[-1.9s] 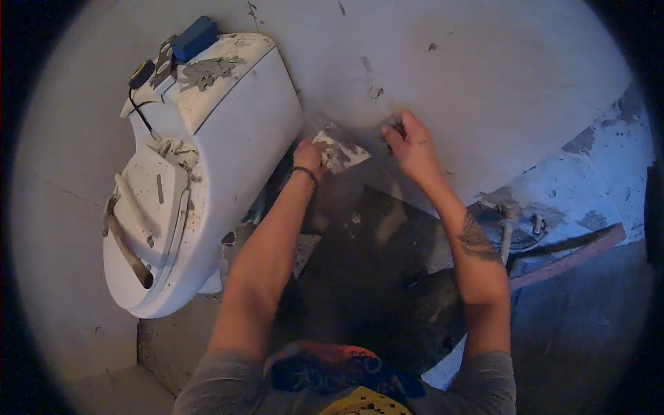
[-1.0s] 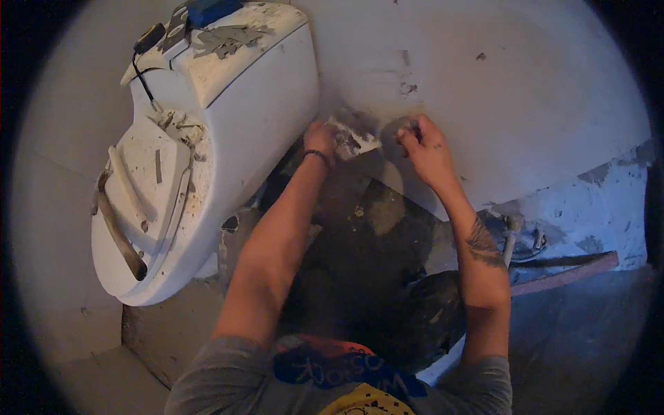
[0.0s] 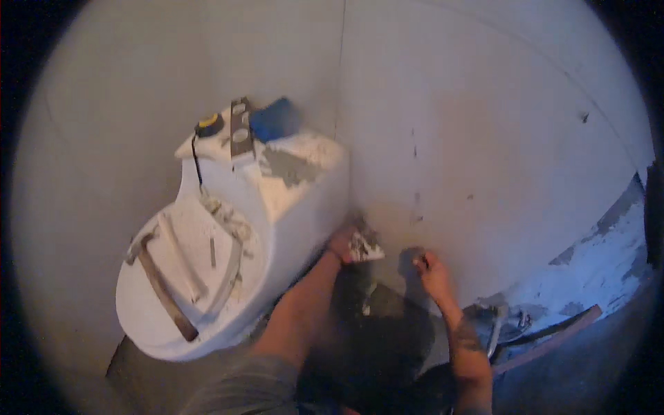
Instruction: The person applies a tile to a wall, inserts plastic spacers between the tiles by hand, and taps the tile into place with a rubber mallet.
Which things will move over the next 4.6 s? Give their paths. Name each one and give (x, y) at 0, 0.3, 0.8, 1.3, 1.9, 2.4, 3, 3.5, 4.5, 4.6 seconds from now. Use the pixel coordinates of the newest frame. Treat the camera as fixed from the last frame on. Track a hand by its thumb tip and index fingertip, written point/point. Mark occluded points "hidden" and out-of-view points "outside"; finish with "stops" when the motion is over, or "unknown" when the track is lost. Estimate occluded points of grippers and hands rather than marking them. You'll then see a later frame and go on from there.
small grey plastic tile spacer: (419, 259) (402, 270) (392, 256) (394, 255) (394, 251) hidden hidden hidden hidden hidden
right hand: (417, 259)/(419, 258) (401, 267)/(403, 266) (393, 254)/(394, 256) (395, 255)/(397, 255) (394, 249)/(400, 248) (389, 251)/(397, 248) (389, 248)/(396, 243) (388, 250)/(390, 244) (388, 239)/(382, 237) (388, 240)/(382, 238)

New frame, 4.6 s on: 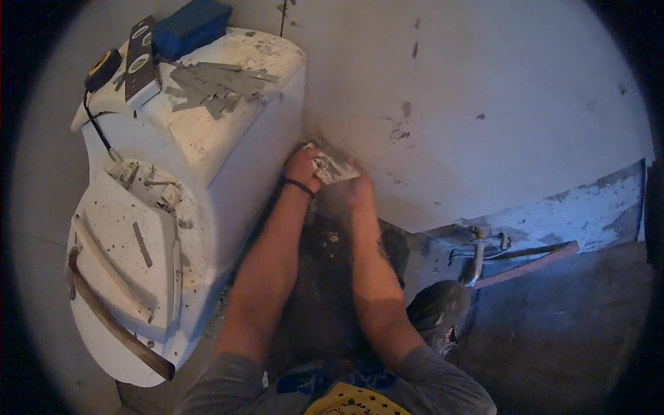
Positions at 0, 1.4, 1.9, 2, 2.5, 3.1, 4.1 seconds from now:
mortar-stained flat trowel: (334, 167) (345, 190) (380, 209) (386, 212) (215, 82) (132, 217) (132, 217)
left hand: (319, 144)/(323, 143) (346, 172)/(349, 168) (362, 160)/(352, 156) (356, 155)/(347, 156) (366, 204)/(359, 190) (366, 213)/(363, 200) (393, 86)/(355, 57)
right hand: (352, 155)/(343, 153) (361, 175)/(360, 176) (391, 191)/(389, 187) (395, 194)/(394, 190) (216, 34)/(231, 19) (211, 191)/(195, 159) (394, 306)/(394, 301)

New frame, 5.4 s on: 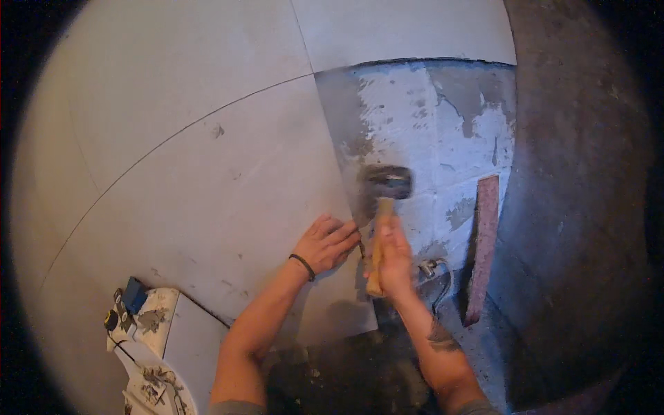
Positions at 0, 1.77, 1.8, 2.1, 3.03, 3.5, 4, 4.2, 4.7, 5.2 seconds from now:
black rubber mallet: (386, 205) (306, 222) (294, 229) (333, 225) (285, 200) (270, 199) (232, 183) (240, 180) (223, 182) (247, 192)
left hand: (346, 247)/(358, 235) (187, 209)/(162, 219) (188, 209)/(163, 218) (190, 204)/(162, 215) (168, 167)/(143, 161) unknown
right hand: (380, 229)/(380, 217) (295, 261)/(298, 253) (288, 262)/(292, 256) (296, 254)/(294, 256) (274, 230)/(281, 225) (264, 234)/(271, 234) (239, 215)/(246, 215) (242, 207)/(251, 207) (228, 205)/(238, 207) (257, 214)/(263, 211)

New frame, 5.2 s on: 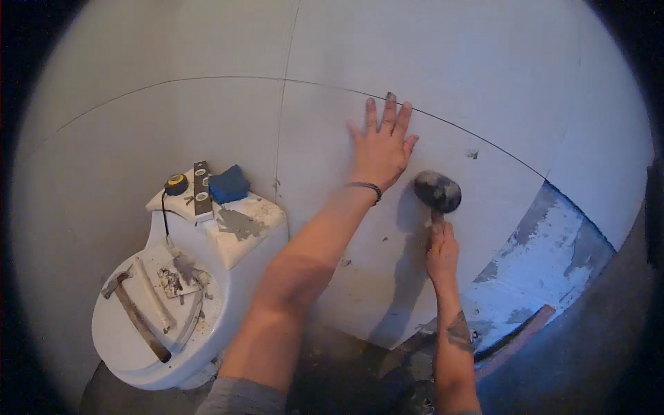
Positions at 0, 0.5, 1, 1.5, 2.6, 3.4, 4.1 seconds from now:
black rubber mallet: (437, 201) (453, 217) (456, 214) (469, 217) (453, 189) (456, 229) (431, 212)
left hand: (414, 136)/(407, 103) (413, 137)/(404, 102) (394, 123)/(375, 91) (317, 99)/(285, 81) (358, 119)/(315, 95) (329, 132)/(285, 123) (331, 133)/(286, 120)
right hand: (436, 225)/(435, 224) (447, 245)/(445, 241) (448, 243)/(448, 233) (456, 236)/(454, 232) (451, 208)/(450, 212) (434, 236)/(425, 236) (419, 234)/(416, 230)

